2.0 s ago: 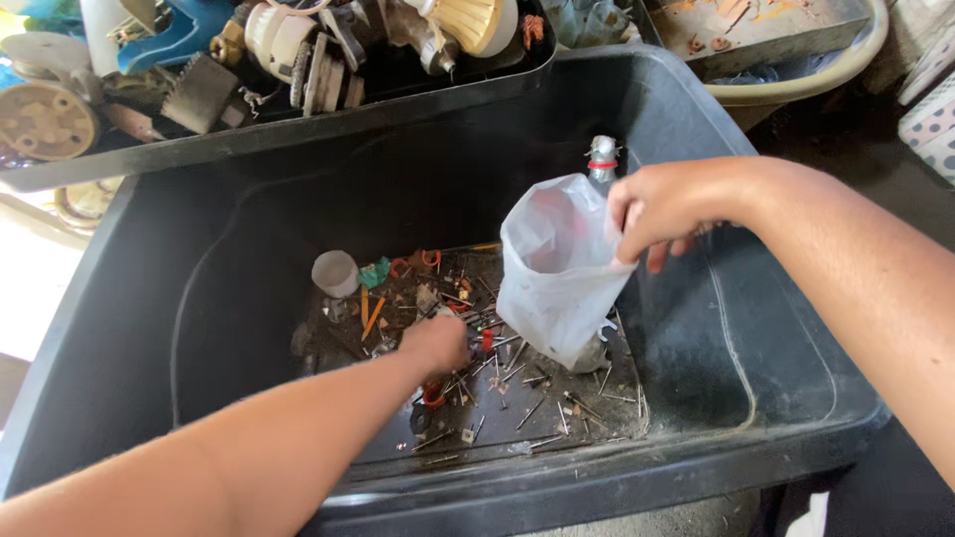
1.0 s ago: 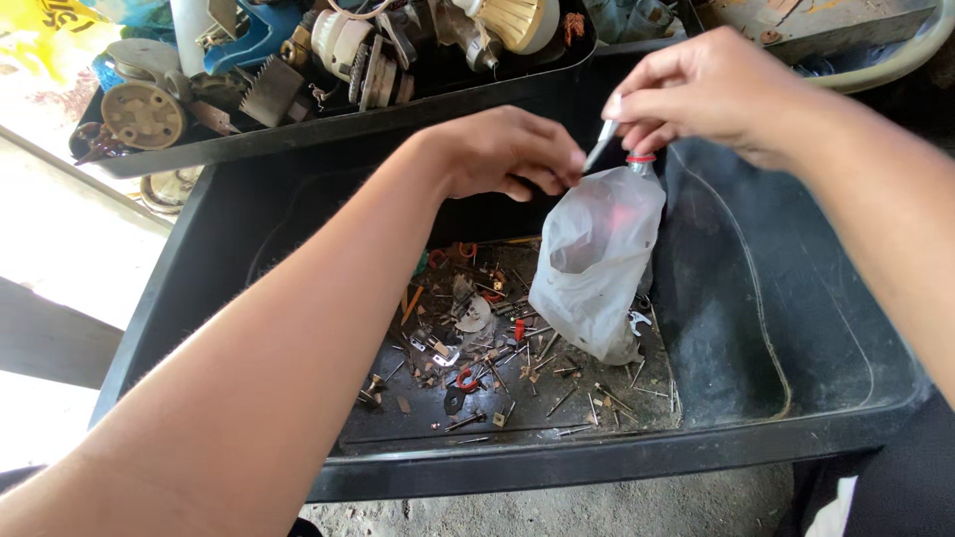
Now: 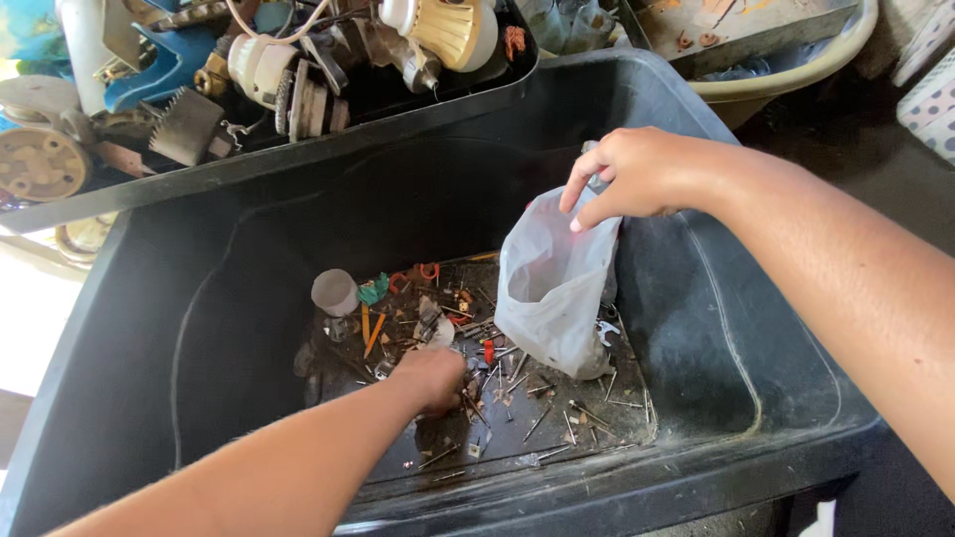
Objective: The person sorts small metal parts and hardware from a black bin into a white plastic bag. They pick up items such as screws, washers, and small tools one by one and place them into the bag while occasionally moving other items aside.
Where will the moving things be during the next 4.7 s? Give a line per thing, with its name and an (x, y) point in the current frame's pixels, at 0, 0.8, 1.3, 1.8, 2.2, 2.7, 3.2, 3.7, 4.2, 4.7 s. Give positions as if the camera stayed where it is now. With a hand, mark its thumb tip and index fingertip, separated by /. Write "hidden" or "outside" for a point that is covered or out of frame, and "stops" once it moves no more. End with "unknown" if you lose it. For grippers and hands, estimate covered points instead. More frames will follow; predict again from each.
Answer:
white plastic bag: (555, 283) (555, 290) (555, 290) (555, 286) (550, 276) (557, 272) (557, 269) (561, 267) (570, 262) (572, 264)
left hand: (446, 400)/(444, 384) (517, 190)/(528, 195) (515, 200)/(536, 198) (460, 357)/(461, 356) (463, 380)/(457, 365) (466, 365)/(463, 358) (476, 370)/(477, 359) (479, 373)/(474, 362) (467, 286)/(463, 293) (484, 239)/(473, 243)
right hand: (573, 235)/(562, 213) (542, 165)/(535, 172) (570, 182)/(570, 185) (588, 220)/(580, 214) (627, 222)/(609, 224) (635, 215)/(619, 220) (638, 213)/(619, 218) (637, 203)/(631, 211) (633, 197)/(633, 205) (653, 209)/(636, 203)

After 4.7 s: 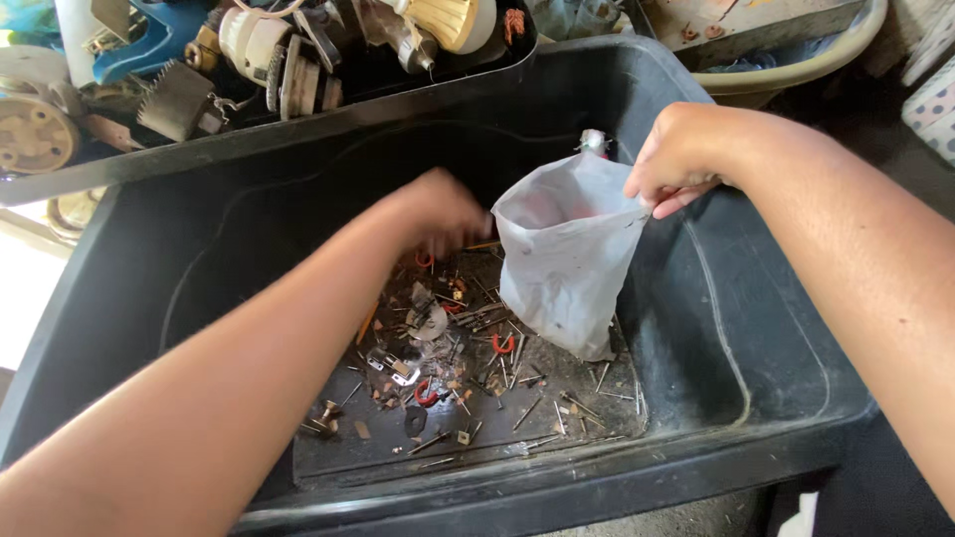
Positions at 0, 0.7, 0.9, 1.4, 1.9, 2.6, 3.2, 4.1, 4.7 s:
bunch of small metal bits: hidden (454, 318) (456, 212) hidden hidden hidden hidden hidden hidden
red plastic ring clip: (503, 345) (503, 345) (503, 345) (503, 345) hidden hidden (484, 337) (524, 178) hidden
left hand: (480, 229)/(469, 233) (468, 320)/(453, 325) (442, 217)/(449, 228) (506, 297)/(503, 303) (490, 338)/(504, 309) (491, 354)/(490, 341) (493, 317)/(499, 323) (543, 142)/(544, 177) (432, 380)/(424, 370)
right hand: (650, 199)/(633, 193) (645, 199)/(628, 194) (644, 198)/(628, 194) (631, 195)/(623, 195) (629, 202)/(612, 194) stops

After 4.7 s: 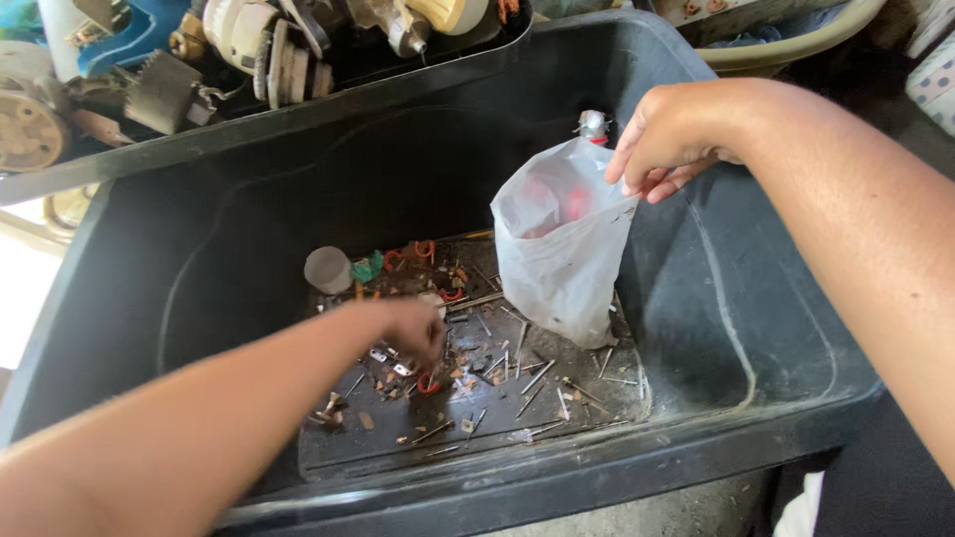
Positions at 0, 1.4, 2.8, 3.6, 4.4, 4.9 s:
white plastic bag: (561, 242) (563, 250) (574, 255) (584, 250) stops
red plastic ring clip: (428, 383) (447, 280) (458, 201) outside outside (27, 114)
left hand: (430, 374)/(422, 364) (464, 291)/(455, 291) (451, 203)/(449, 202) outside outside outside

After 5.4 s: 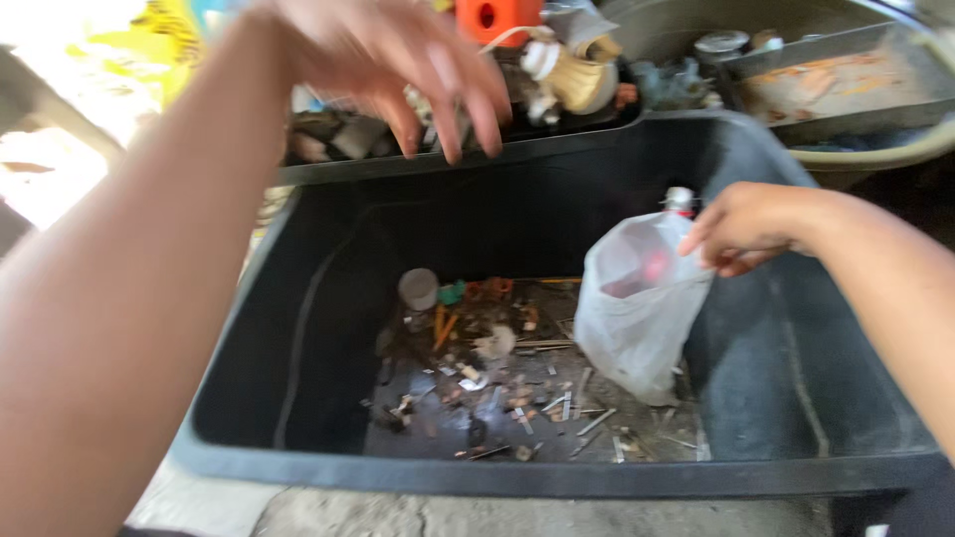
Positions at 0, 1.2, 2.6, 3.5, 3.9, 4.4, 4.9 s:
clear plastic wrapper: hidden (496, 336) (544, 180) hidden hidden hidden hidden
round metal disc: (495, 342) (495, 342) (495, 342) (495, 342) (517, 351) (481, 339) (441, 326)
left hand: (404, 111)/(446, 115) (499, 355)/(502, 335) (573, 91)/(594, 117) (460, 364)/(471, 350) (499, 365)/(493, 336) (445, 317)/(450, 309) (490, 355)/(501, 326)
right hand: (704, 264)/(685, 257) (695, 300)/(657, 295) (706, 285)/(670, 276) (687, 277)/(658, 269) stops

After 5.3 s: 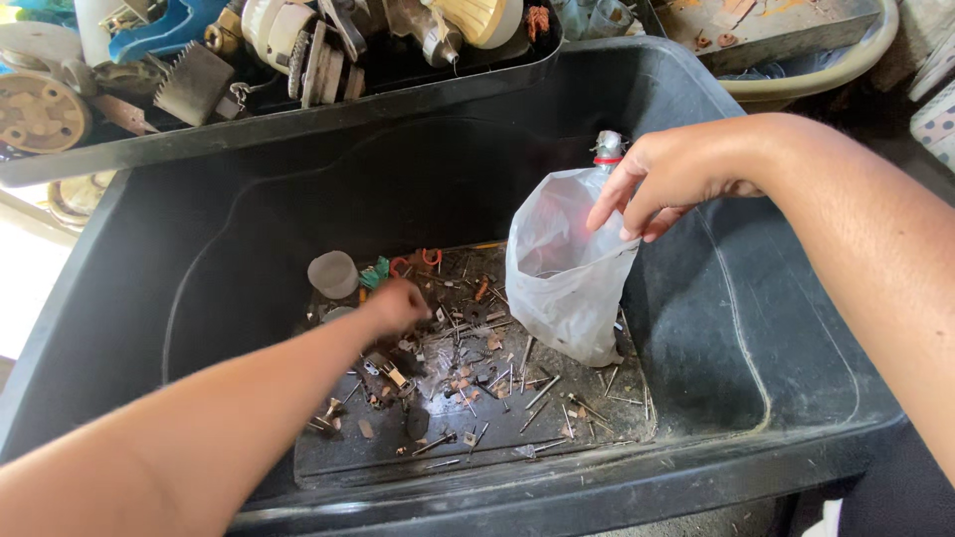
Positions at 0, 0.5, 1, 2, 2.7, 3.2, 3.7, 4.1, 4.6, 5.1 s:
small metal screw: (418, 310) (545, 192) hidden hidden hidden hidden hidden hidden hidden hidden
short metal pin: hidden hidden hidden hidden hidden hidden hidden (496, 361) (493, 208) hidden
left hand: (429, 314)/(426, 316) (514, 178)/(530, 190) (439, 332)/(425, 310) (460, 244)/(453, 247) (453, 279)/(454, 285) (478, 204)/(467, 213) (479, 384)/(490, 362) (472, 402)/(503, 379) (494, 219)/(492, 232) (484, 332)/(482, 332)
right hand: (621, 236)/(590, 230) (626, 232)/(596, 224) (622, 236)/(592, 229) (624, 235)/(593, 230) (622, 233)/(593, 228) (636, 228)/(607, 219) (634, 224)/(605, 218) (634, 226)/(606, 221) (636, 224)/(607, 220) (639, 221)/(617, 214)

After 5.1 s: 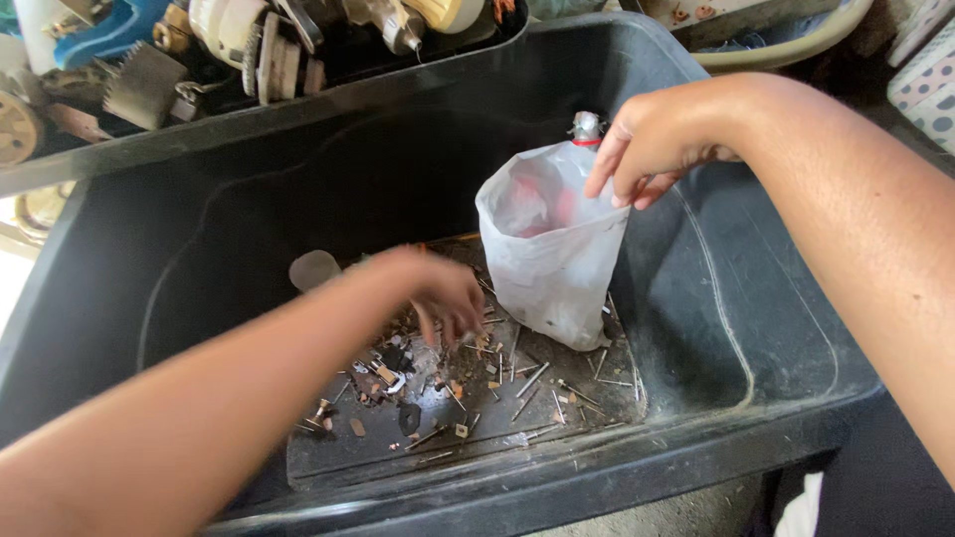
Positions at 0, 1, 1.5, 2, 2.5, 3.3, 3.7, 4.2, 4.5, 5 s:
white plastic bag: (551, 246) (558, 241) (563, 265) (550, 244) stops
left hand: (470, 325)/(470, 325) (539, 323)/(537, 326) (584, 202)/(582, 187) (579, 397)/(637, 398) (601, 414)/(648, 410) (562, 401)/(608, 416) (554, 379)/(575, 377) (604, 417)/(605, 406) (564, 389)/(559, 389) (581, 411)/(585, 394)

